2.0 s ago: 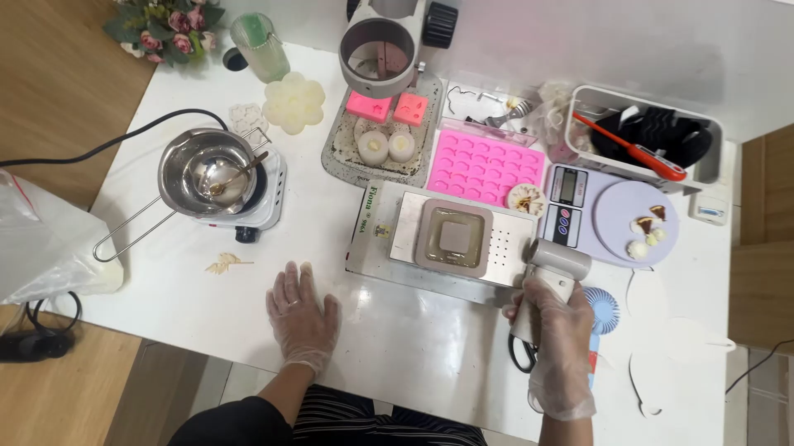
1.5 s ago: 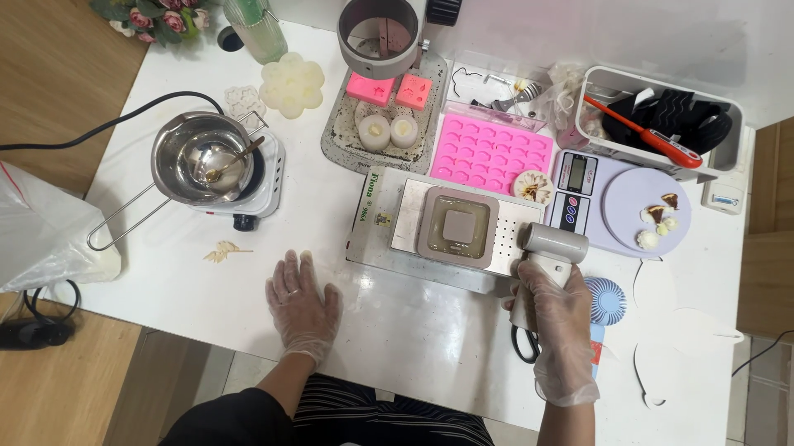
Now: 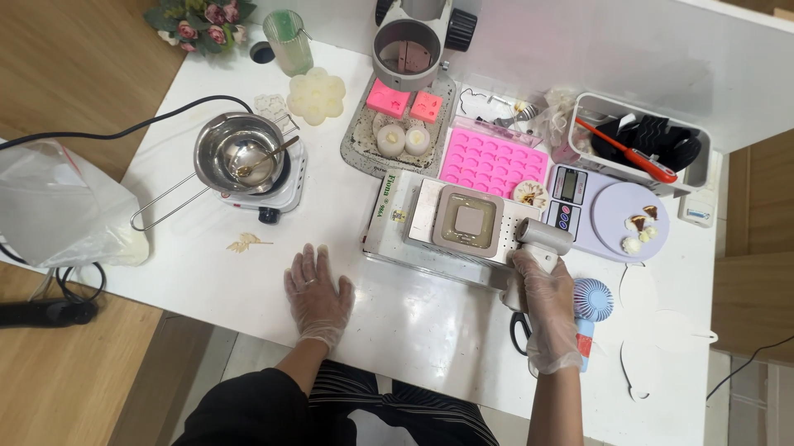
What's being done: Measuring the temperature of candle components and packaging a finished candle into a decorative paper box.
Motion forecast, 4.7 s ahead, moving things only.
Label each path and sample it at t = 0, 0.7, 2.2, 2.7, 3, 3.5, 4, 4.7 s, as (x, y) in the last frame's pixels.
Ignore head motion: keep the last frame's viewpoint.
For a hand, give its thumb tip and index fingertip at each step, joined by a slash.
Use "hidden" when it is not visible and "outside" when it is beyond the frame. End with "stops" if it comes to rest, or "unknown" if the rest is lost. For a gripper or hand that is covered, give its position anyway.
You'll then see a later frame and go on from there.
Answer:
grey handheld mini blower: (536, 258) (468, 365) (448, 338) (450, 341) (446, 346) (452, 375) stops
steel melting pot with wire handle: (239, 154) (239, 154) (239, 154) (255, 160) (258, 152) (415, 135) (448, 154) (452, 151)
long gold spoon: (268, 155) (268, 155) (268, 155) (268, 155) (268, 155) (268, 155) (453, 154) (475, 160)
left hand: (344, 280)/(322, 248) (298, 305)/(279, 275) (235, 247)/(192, 199) (226, 209)/(217, 213) (232, 213)/(218, 224) (354, 204)/(339, 202) (364, 213)/(355, 212) (381, 205)/(373, 205)
right hand: (518, 254)/(528, 256) (449, 358)/(454, 351) (435, 334)/(463, 340) (435, 338)/(464, 350) (436, 343)/(465, 354) (557, 202)/(551, 181) (510, 165)/(506, 157) (530, 169)/(526, 165)

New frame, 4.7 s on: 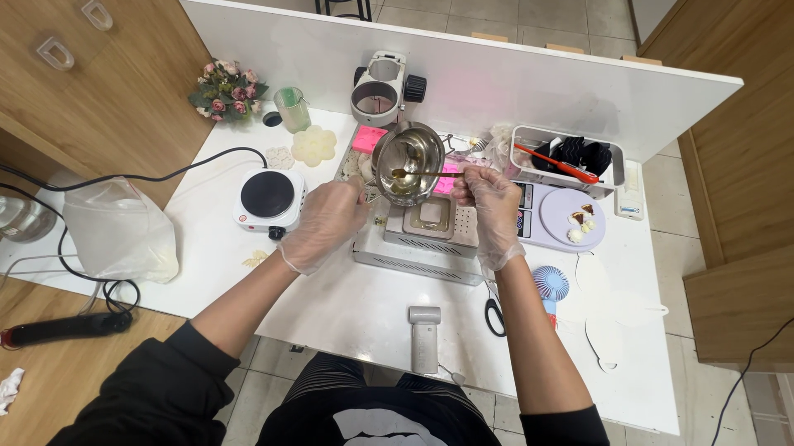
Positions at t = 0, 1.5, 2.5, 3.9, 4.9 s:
left hand: (361, 208)/(355, 208) (369, 216)/(367, 215) (374, 224)/(374, 219) (376, 226)/(372, 223) (372, 217)/(375, 214)
right hand: (467, 171)/(465, 170) (474, 178)/(473, 176) (478, 180)/(477, 179) (480, 181)/(479, 180) (484, 178)/(483, 177)

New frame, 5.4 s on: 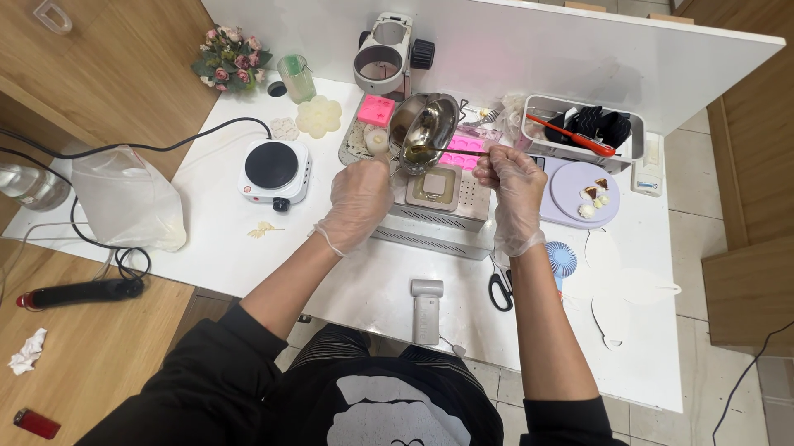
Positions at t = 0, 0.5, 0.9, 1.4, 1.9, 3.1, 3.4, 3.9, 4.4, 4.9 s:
steel melting pot with wire handle: (423, 130) (432, 131) (427, 129) (413, 132) (393, 134) (343, 176) (297, 176) (260, 162) stops
long gold spoon: (452, 150) (455, 151) (458, 150) (462, 148) (471, 151) (385, 183) (283, 166) stops
left hand: (383, 180)/(380, 177) (395, 179)/(389, 174) (389, 179)/(385, 176) (379, 184)/(376, 186) (362, 185)/(363, 192) (331, 235)/(317, 242) (293, 233)/(284, 241) (261, 202)/(250, 207) (265, 200)/(254, 211) (247, 237)/(228, 219)
right hand: (493, 150)/(493, 149) (494, 150)/(495, 149) (498, 152)/(499, 150) (509, 151)/(511, 150) (517, 157)/(517, 156) (399, 185)/(396, 175) (360, 222)/(368, 192) (422, 289)/(423, 270) (453, 327)/(451, 314) (446, 319)/(443, 309)

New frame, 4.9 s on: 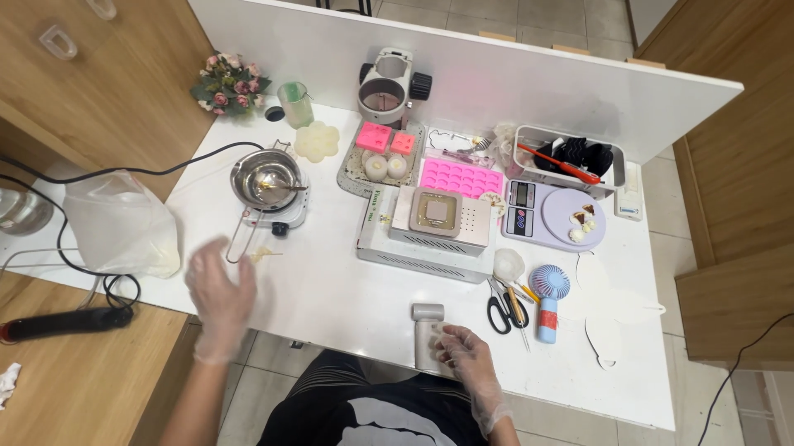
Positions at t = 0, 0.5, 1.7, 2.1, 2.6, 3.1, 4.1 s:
left hand: (246, 259)/(227, 240) (384, 311)/(389, 295) (467, 222)/(456, 181) (453, 193)/(436, 162) (397, 198)/(399, 216) (404, 198)/(403, 217) (405, 199)/(403, 220)
right hand: (444, 339)/(440, 329) (404, 333)/(438, 332) (410, 334)/(439, 328) stops

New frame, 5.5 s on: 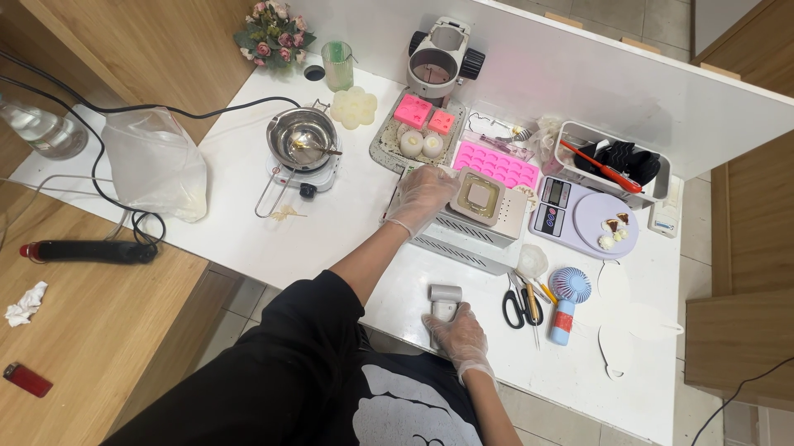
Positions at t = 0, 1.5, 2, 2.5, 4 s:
grey handheld mini blower: (444, 311) (442, 314) (528, 271) (529, 236) (516, 221)
left hand: (457, 178)/(450, 189) (337, 298)/(341, 299) (341, 271)/(332, 291) (383, 242)/(368, 258) (465, 222)/(468, 158)
right hand: (426, 319)/(455, 314) (426, 322)/(452, 319) (496, 270)/(516, 275) (496, 242)/(517, 248) (491, 223)/(521, 224)

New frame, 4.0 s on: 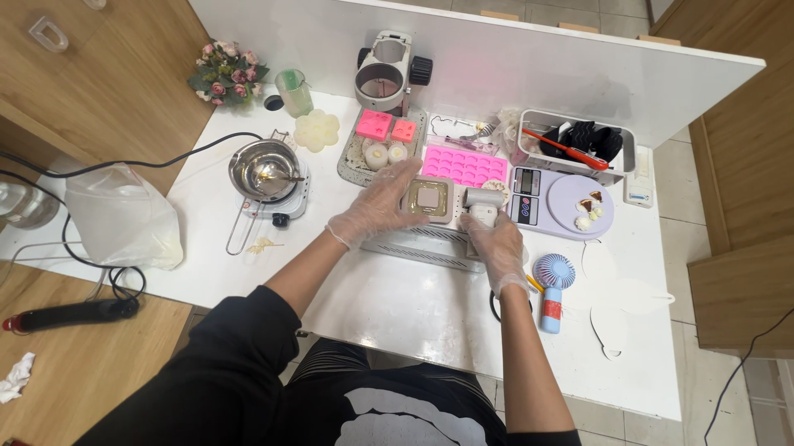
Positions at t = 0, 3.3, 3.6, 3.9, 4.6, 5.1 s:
grey handheld mini blower: (483, 214) (472, 229) (472, 229) (472, 229) (472, 229) hidden
round white silicone mold with wax: (397, 154) (397, 154) (397, 154) (397, 154) (434, 132) (452, 114)
left hand: (428, 224)/(422, 161) (326, 268)/(330, 271) (322, 249)/(330, 246) (324, 255)/(332, 250) (344, 190)/(354, 184) (430, 99)/(468, 92)

